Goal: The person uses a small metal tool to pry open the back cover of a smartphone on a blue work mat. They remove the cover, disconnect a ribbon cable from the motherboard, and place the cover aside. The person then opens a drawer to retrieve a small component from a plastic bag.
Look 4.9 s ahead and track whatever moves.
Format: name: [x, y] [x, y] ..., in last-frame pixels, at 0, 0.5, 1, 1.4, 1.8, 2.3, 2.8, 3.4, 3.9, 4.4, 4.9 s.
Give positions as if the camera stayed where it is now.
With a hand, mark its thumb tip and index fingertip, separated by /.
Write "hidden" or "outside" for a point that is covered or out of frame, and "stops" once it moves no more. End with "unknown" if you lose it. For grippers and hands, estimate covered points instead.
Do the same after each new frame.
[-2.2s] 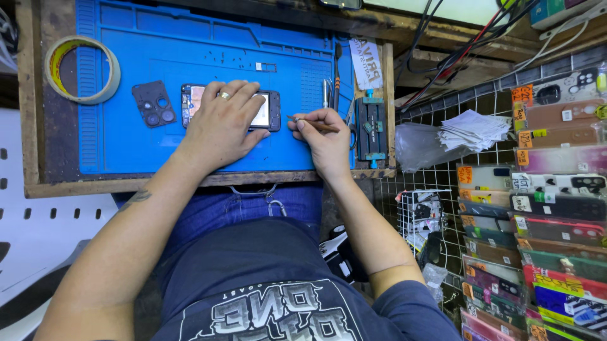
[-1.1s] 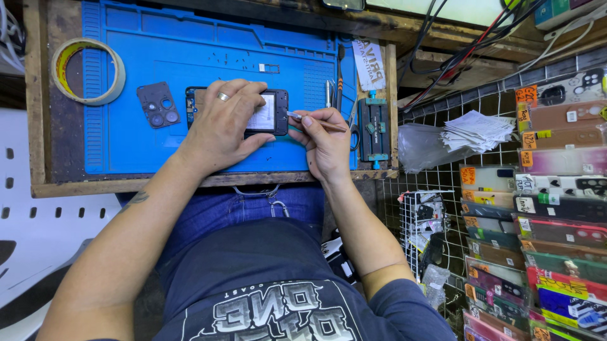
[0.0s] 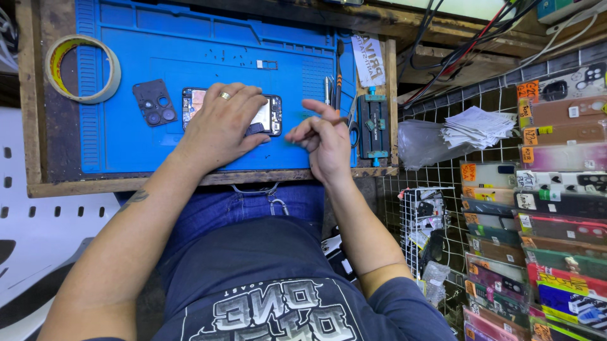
brown-handled metal pry tool: [322, 126] [303, 133] [305, 129] [330, 115] [319, 103] [315, 100] [314, 98] [311, 96] [315, 98] [315, 117] [313, 116]
left hand: [265, 140]/[264, 99] [263, 142]/[265, 102] [264, 145]/[265, 107] [265, 146]/[273, 105] stops
right hand: [316, 118]/[304, 103] [295, 123]/[280, 104] [307, 111]/[287, 102] [351, 96]/[323, 85] [312, 101]/[316, 94] [305, 99]/[308, 94] [306, 96]/[308, 93] [305, 93]/[305, 93] [307, 96]/[310, 95] [306, 114]/[310, 112] [304, 112]/[307, 111]

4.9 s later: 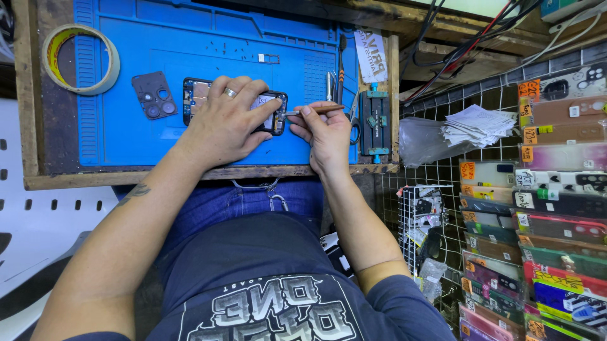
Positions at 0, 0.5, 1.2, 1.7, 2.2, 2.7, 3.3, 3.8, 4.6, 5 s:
brown-handled metal pry tool: [315, 111] [322, 110] [320, 98] hidden hidden hidden hidden [281, 80] [286, 75] [284, 73]
small blue circuit board: [282, 108] [281, 108] [293, 99] [273, 92] [251, 91] [248, 75] [249, 77] stops
left hand: [266, 140]/[278, 103] [266, 140]/[274, 93] [268, 134]/[269, 91] [227, 73]/[232, 64] [239, 84]/[241, 74] [232, 78]/[235, 68] [234, 84]/[235, 70] [234, 80]/[235, 79] [240, 89]/[240, 77] [240, 88]/[240, 79]
right hand: [307, 107]/[309, 106] [310, 107]/[307, 99] [306, 98]/[310, 94] [283, 105]/[283, 98] [266, 96]/[263, 86] [258, 84]/[256, 67] [260, 87]/[258, 70] [262, 80]/[258, 82] [270, 74]/[266, 79] [271, 73]/[266, 77]

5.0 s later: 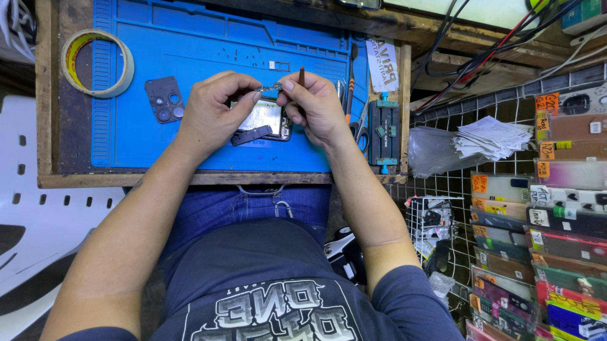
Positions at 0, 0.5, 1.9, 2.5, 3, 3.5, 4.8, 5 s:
brown-handled metal pry tool: [301, 82] [300, 83] [298, 83] [292, 85] [287, 88] [282, 92] [392, 25] [391, 23]
small blue circuit board: [269, 88] [270, 89] [273, 94] [268, 93] [259, 89] [262, 90] [382, 14] [381, 11]
dark grey phone back cover: [359, 3] [359, 3] [359, 3] [359, 3] [359, 3] [359, 3] [359, 3] outside
left hand: [257, 95]/[258, 87] [257, 95]/[258, 98] [263, 106]/[265, 104] [263, 98]/[262, 97] [257, 90]/[252, 89] [259, 95]/[259, 76] unknown
right hand: [288, 82]/[283, 85] [286, 83]/[284, 90] [284, 83]/[283, 90] [277, 87]/[275, 92] [266, 101]/[266, 103] [271, 101]/[274, 103] [383, 22]/[383, 29] [380, 20]/[379, 27]

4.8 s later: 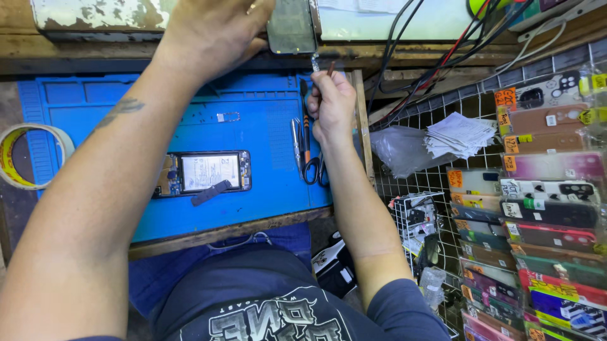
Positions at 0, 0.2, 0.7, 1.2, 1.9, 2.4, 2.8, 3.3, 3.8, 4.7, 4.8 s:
small blue circuit board: [316, 65] [314, 63] [311, 60] [313, 58] [312, 54] [312, 55] [311, 56] [309, 57] [304, 57] [308, 58] [309, 57]
dark grey phone back cover: [290, 23] [293, 15] [176, 9] outside stops
right hand: [319, 73]/[320, 79] [315, 72]/[315, 78] [313, 72]/[315, 79] [315, 72]/[315, 78] [313, 66]/[313, 72] [313, 66]/[313, 74] [313, 69]/[312, 75] [311, 70]/[312, 78] [306, 74]/[308, 78] [310, 74]/[312, 79] [312, 74]/[313, 78]

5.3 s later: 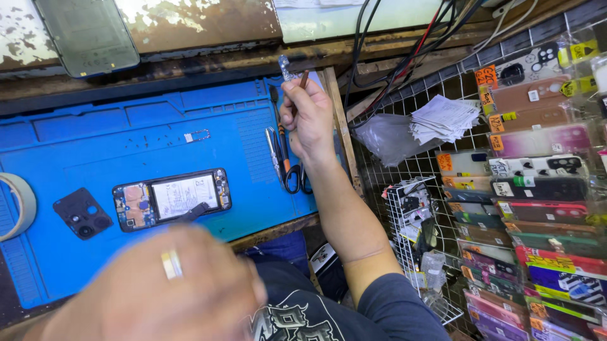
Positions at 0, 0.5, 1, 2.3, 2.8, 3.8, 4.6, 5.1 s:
brown-handled metal pry tool: [303, 83] [290, 94] [276, 107] [356, 115] [288, 125] stops
small blue circuit board: [285, 68] [268, 78] [254, 95] [172, 129] [161, 141] [177, 135] [182, 159] [177, 159]
lime green tape dispenser: outside outside outside outside outside outside [390, 21] outside
left hand: [229, 307]/[238, 282] [240, 132]/[231, 116] [250, 104]/[250, 100] [180, 139]/[180, 135] [171, 150]/[170, 146] [186, 146]/[186, 143] [194, 166]/[193, 160] [191, 165]/[187, 162]
right hand: [289, 84]/[290, 88] [276, 96]/[277, 95] [260, 109]/[261, 111] [340, 106]/[355, 83] [307, 98]/[313, 89] outside [395, 101]/[426, 87] outside

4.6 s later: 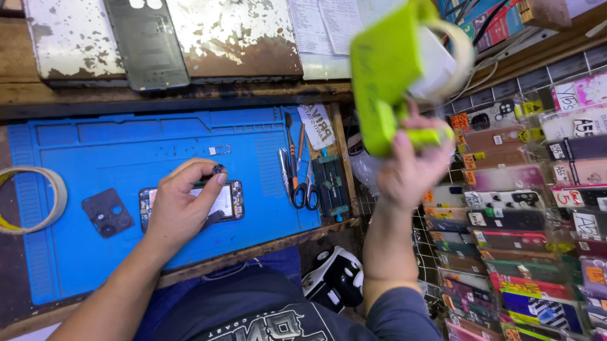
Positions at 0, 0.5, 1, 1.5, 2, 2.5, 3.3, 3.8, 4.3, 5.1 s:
small blue circuit board: [218, 170] [217, 170] [267, 135] [297, 79] [292, 78] stops
lime green tape dispenser: [403, 76] [280, 23] [281, 24] [284, 28] [285, 25] [285, 30] [282, 42] stops
left hand: [222, 178]/[220, 174] [219, 177]/[214, 175] [266, 144]/[263, 145] [293, 59]/[263, 22] [296, 53]/[281, 31] [299, 62]/[283, 38] [276, 82]/[261, 58] [190, 184]/[181, 173] [241, 315]/[238, 297] [99, 283]/[71, 269]
right hand: [399, 134]/[424, 124] [277, 40]/[299, 29] [284, 137]/[278, 134] [303, 92]/[297, 96] [299, 90]/[291, 94] [299, 84]/[288, 88] [326, 85]/[320, 92] [338, 89]/[334, 99] [383, 83]/[381, 87] [249, 310]/[251, 301]

